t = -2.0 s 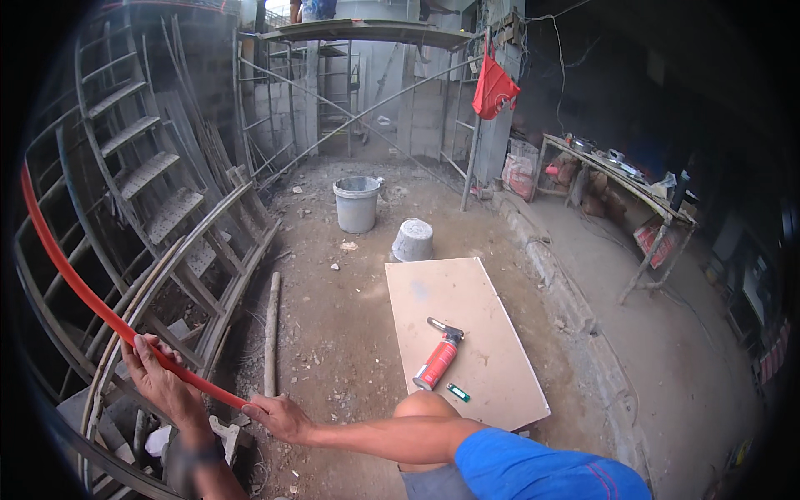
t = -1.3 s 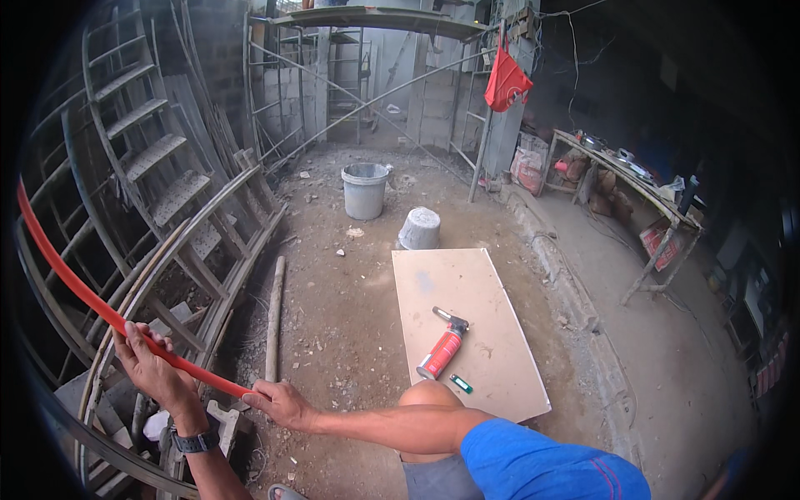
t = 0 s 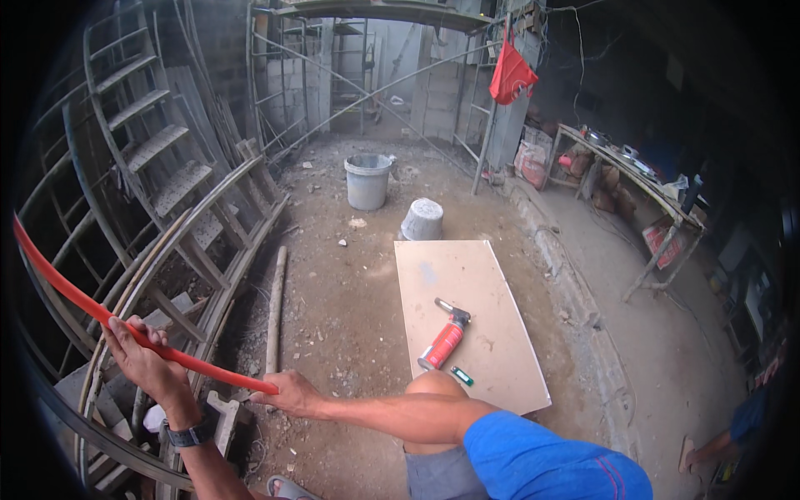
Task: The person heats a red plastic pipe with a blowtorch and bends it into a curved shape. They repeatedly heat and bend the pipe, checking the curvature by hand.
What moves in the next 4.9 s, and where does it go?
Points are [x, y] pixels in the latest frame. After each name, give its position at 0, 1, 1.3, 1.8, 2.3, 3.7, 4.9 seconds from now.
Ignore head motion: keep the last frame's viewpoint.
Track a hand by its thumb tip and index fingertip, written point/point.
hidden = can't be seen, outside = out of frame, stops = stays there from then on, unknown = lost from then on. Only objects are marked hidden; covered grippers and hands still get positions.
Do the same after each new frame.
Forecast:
red plastic pipe: [106, 317] [114, 311] [120, 304] [210, 264] [324, 257] [398, 239] [402, 240]
left hand: [114, 323]/[115, 309] [123, 320]/[121, 306] [131, 317]/[130, 303] [240, 333]/[247, 319] [321, 377]/[327, 382] [291, 404]/[282, 394] [294, 402]/[293, 401]
right hand: [253, 400]/[269, 393] [249, 408]/[261, 393] [251, 391]/[250, 365] [281, 308]/[276, 292] [310, 278]/[306, 285] [393, 237]/[382, 246] [392, 239]/[379, 249]

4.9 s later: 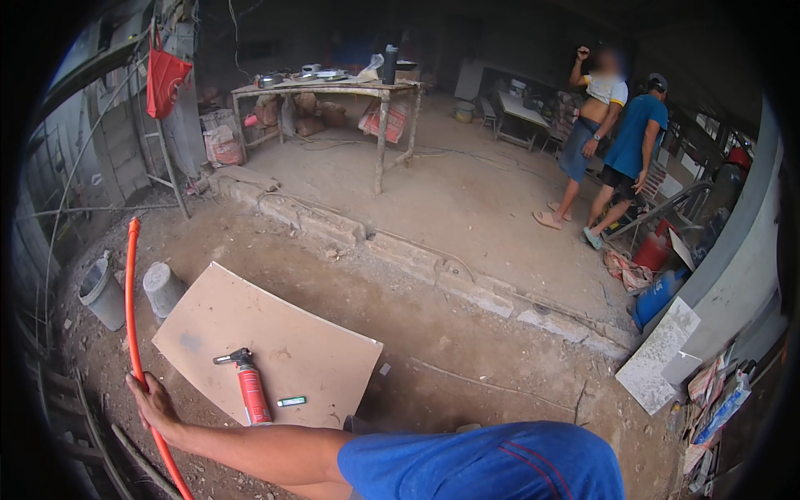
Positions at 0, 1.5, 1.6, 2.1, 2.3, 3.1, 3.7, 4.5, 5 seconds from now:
red plastic pipe: [135, 360] [178, 440] [171, 434] [163, 428] [162, 426] [139, 434] [163, 441] [123, 486] hidden
right hand: [128, 371]/[133, 385] [150, 342]/[143, 364] [143, 345]/[137, 366] [137, 359]/[135, 378] [137, 365]/[135, 385] [120, 414]/[129, 431] [119, 381]/[126, 400] [115, 490]/[122, 499] unknown

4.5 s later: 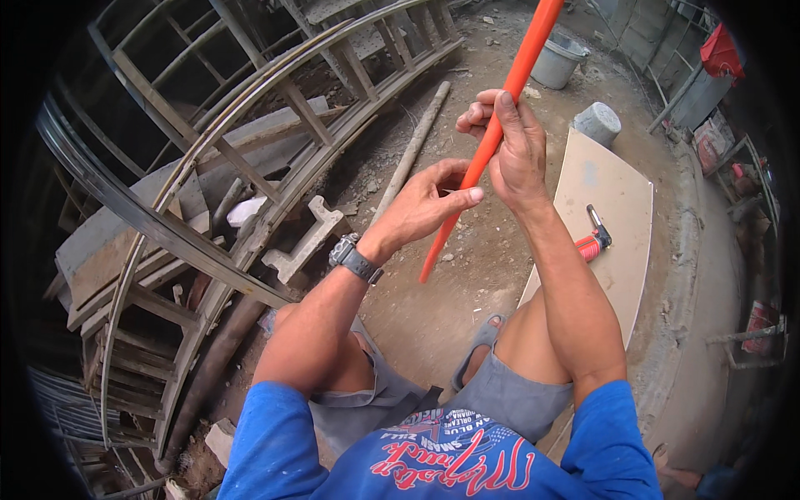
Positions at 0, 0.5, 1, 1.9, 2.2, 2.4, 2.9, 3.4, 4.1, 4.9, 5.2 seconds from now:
red plastic pipe: [506, 106] [408, 111] [262, 53] [249, 88] [269, 80] [263, 81] [269, 85] [261, 97] [248, 96] [234, 107] [262, 95]
left hand: [481, 188]/[473, 174] [425, 125]/[424, 128] [269, 52]/[281, 49] [256, 74]/[257, 71] [279, 73]/[272, 71] [280, 78]/[273, 77] [283, 78]/[275, 81] [274, 86]/[268, 92] [261, 85]/[254, 90] [240, 93]/[236, 97] [287, 86]/[281, 90]
right hand: [511, 95]/[483, 99] [432, 129]/[415, 146] [395, 192]/[395, 199] [385, 211]/[395, 200] [403, 216]/[411, 201] [398, 200]/[408, 188] [397, 207]/[405, 192] [407, 195]/[417, 190] [400, 210]/[407, 190] [410, 194]/[413, 205] [388, 185]/[393, 193]

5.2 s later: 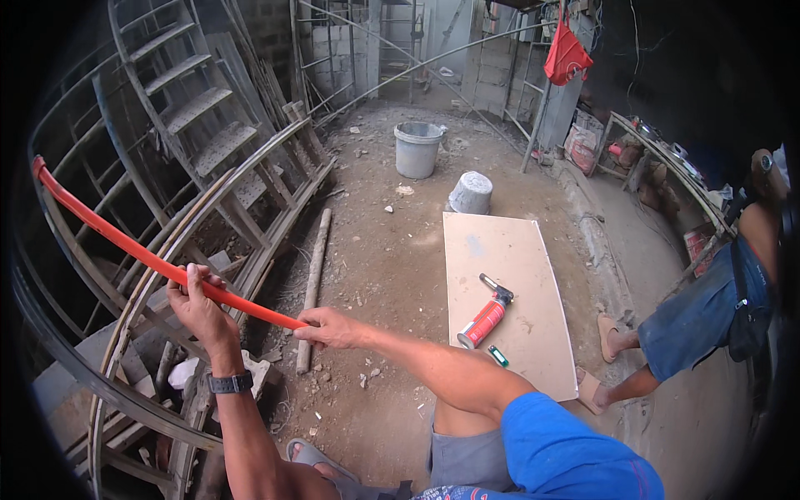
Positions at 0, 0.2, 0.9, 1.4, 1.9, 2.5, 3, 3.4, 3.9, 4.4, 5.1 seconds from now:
red plastic pipe: [175, 274] [183, 230] [182, 262] [180, 262] [176, 266] [199, 260] [213, 251] [188, 263] [362, 281] [417, 262] [416, 263]
left hand: [192, 265]/[189, 269] [246, 263]/[238, 261] [190, 254]/[184, 253] [195, 256]/[190, 254] [186, 258]/[182, 257] [220, 258]/[215, 254] [231, 255]/[225, 249] [207, 264]/[201, 256] [355, 310]/[343, 295] [321, 340]/[307, 341] [310, 357]/[292, 353]
right hand: [295, 332]/[302, 337] [290, 321]/[302, 318] [368, 353]/[368, 340] [332, 302]/[330, 310] [324, 327]/[329, 333] [312, 330]/[321, 327] [314, 353]/[329, 348] [346, 321]/[348, 308] [363, 243]/[352, 261] [461, 205]/[441, 221] [460, 208]/[439, 223]

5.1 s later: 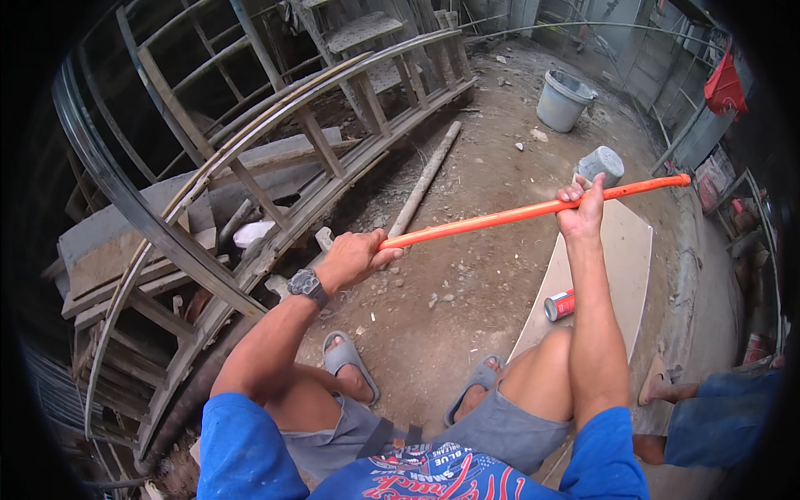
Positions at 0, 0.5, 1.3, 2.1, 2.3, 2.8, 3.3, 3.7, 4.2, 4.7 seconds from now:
red plastic pipe: [548, 207] [526, 202] [538, 212] [511, 193] [503, 188] [451, 187] [480, 236] [476, 235] [463, 234] [449, 234]
left hand: [400, 259]/[380, 248] [416, 257]/[399, 250] [366, 267]/[360, 264] [422, 233]/[416, 223] [421, 237]/[413, 226] [370, 228]/[363, 220] [398, 250]/[389, 238] [375, 243]/[357, 237] [360, 247]/[335, 238] [391, 247]/[370, 237]
right hand: [603, 174]/[579, 179] [568, 155]/[547, 172] [589, 175]/[565, 185] [542, 163]/[513, 166] [516, 164]/[486, 168] [446, 225]/[463, 212] [451, 251]/[463, 239] [477, 245]/[488, 239] [486, 243]/[495, 238] [473, 245]/[482, 239]

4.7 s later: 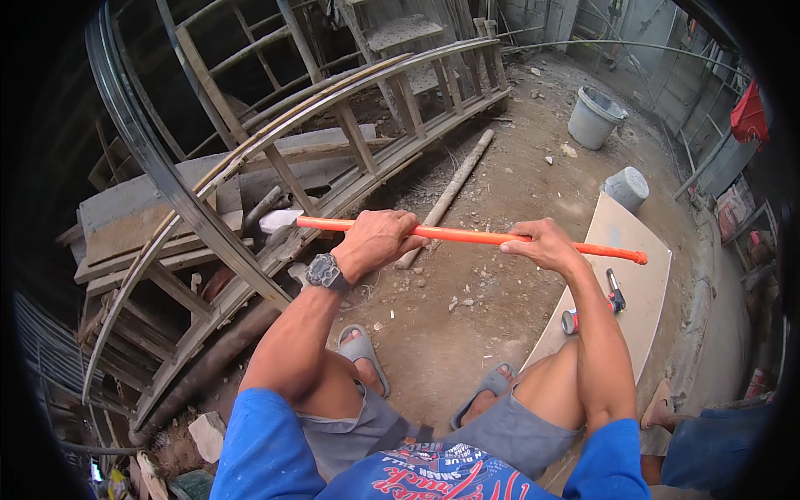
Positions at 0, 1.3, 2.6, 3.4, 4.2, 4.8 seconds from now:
red plastic pipe: [481, 237] [490, 217] [472, 219] [460, 233] [449, 232] [457, 224]
left hand: [424, 244]/[404, 232] [333, 171]/[358, 187] [335, 155]/[333, 145] [318, 157]/[339, 152] [291, 160]/[322, 145] [309, 153]/[322, 146]
right hand: [503, 250]/[511, 246] [510, 233]/[520, 221] [504, 243]/[511, 248] [491, 253]/[497, 265] [476, 250]/[477, 262] [487, 239]/[486, 254]

